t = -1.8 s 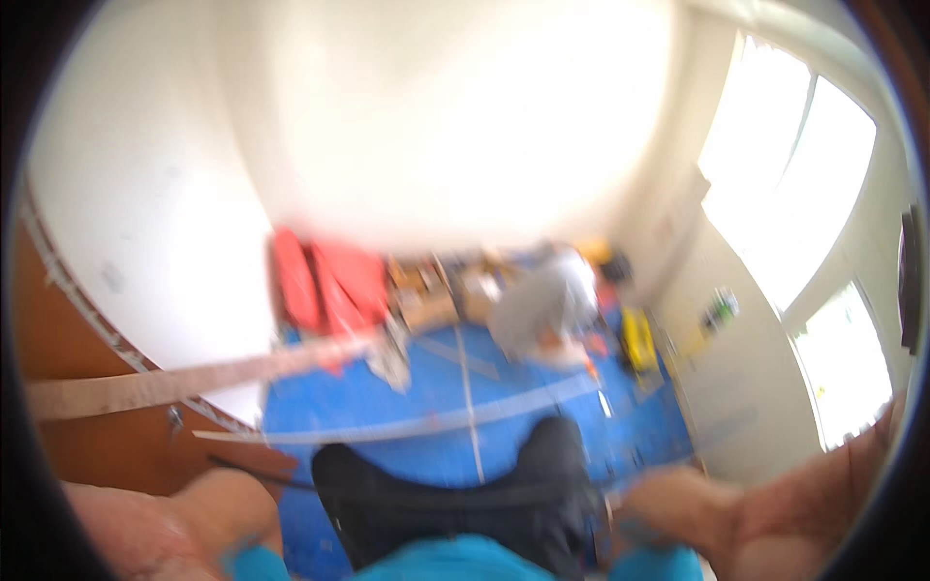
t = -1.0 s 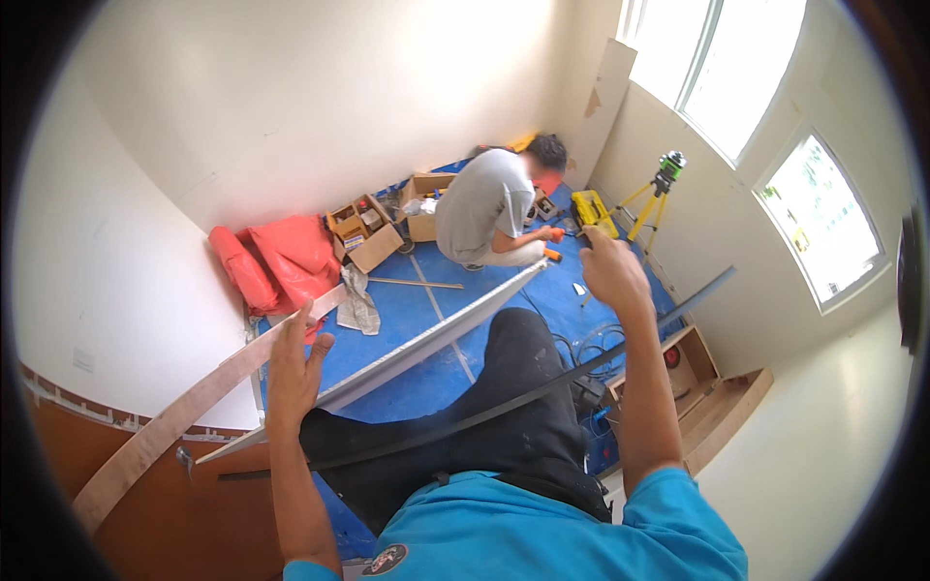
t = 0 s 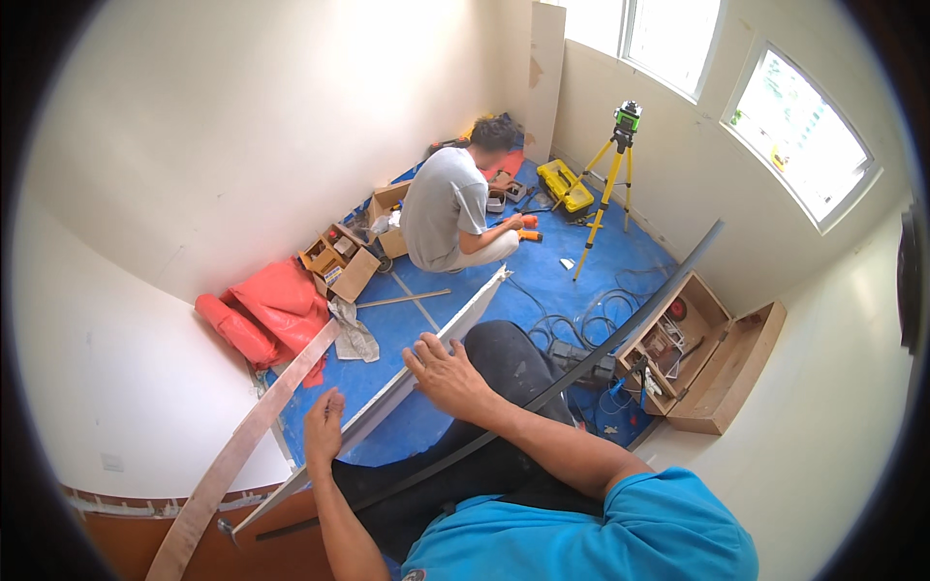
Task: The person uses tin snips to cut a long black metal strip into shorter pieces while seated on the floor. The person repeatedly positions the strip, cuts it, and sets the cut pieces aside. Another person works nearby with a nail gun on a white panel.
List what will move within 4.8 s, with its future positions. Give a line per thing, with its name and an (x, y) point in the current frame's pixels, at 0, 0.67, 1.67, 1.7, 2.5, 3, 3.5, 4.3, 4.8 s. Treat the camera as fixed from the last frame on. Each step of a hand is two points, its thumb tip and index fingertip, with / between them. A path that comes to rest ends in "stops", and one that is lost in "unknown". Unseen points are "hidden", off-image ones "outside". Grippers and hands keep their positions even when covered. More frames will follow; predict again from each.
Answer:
right hand: (420, 381)/(409, 350) (424, 377)/(408, 350) (419, 384)/(404, 350) (418, 387)/(403, 349) (442, 293)/(447, 254) (426, 300)/(433, 269) (424, 299)/(432, 287) stops

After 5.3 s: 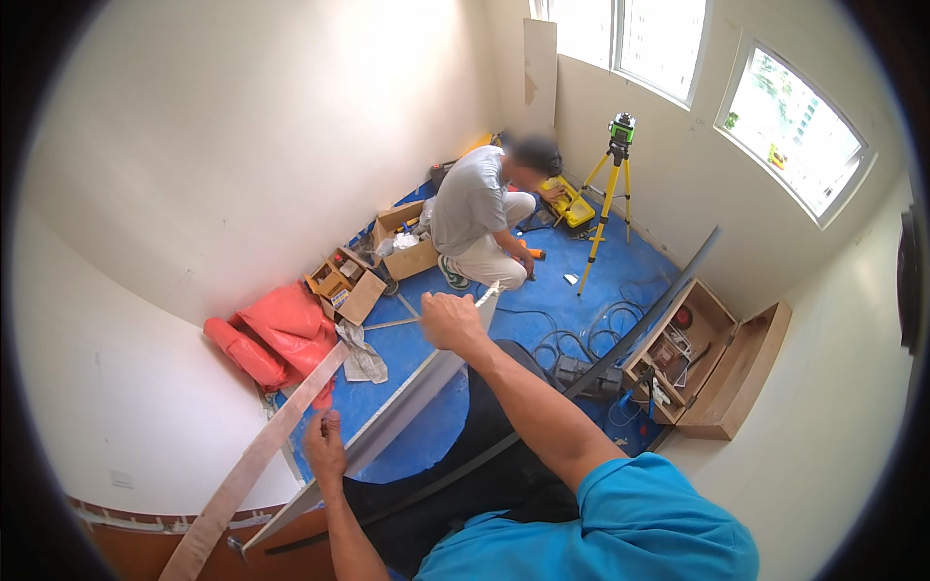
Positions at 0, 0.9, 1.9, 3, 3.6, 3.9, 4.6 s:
right hand: (432, 317)/(431, 313) (411, 311)/(420, 306) stops

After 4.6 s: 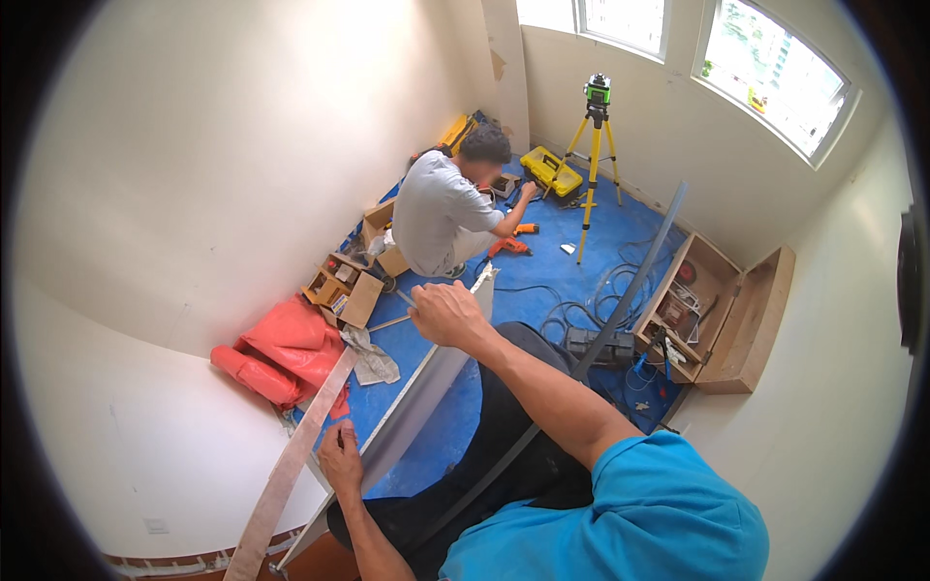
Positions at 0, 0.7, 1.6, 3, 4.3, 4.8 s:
small dark screw-like piece: (340, 437) (341, 438) (342, 436) (345, 436) (326, 463) (327, 455)
left hand: (346, 422)/(347, 427) (347, 421)/(347, 424) (346, 420)/(347, 424) (350, 420)/(349, 421) (333, 441)/(321, 432) (338, 441)/(332, 436)

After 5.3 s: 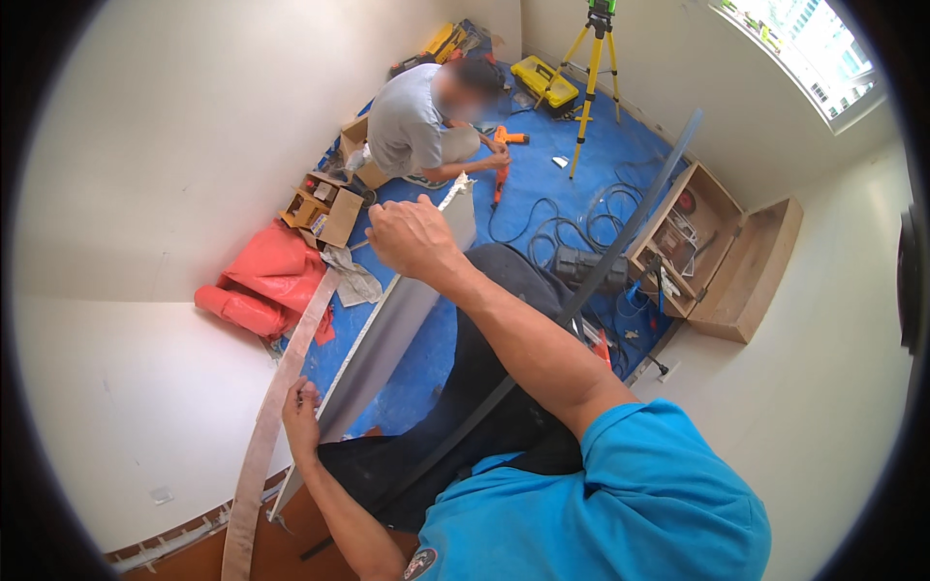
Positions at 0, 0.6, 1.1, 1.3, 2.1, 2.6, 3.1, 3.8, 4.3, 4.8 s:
white panel: (378, 346) (378, 347) (378, 347) (378, 347) (378, 347) (379, 348) (380, 339) (390, 326) stops
right hand: (383, 235)/(383, 227) (379, 232)/(383, 231) (376, 233)/(383, 228) (380, 232)/(383, 229) (381, 233)/(383, 230) (382, 232)/(382, 227) (385, 199)/(390, 190) (515, 216)/(518, 196) (444, 307)/(450, 296) (448, 308)/(452, 290)

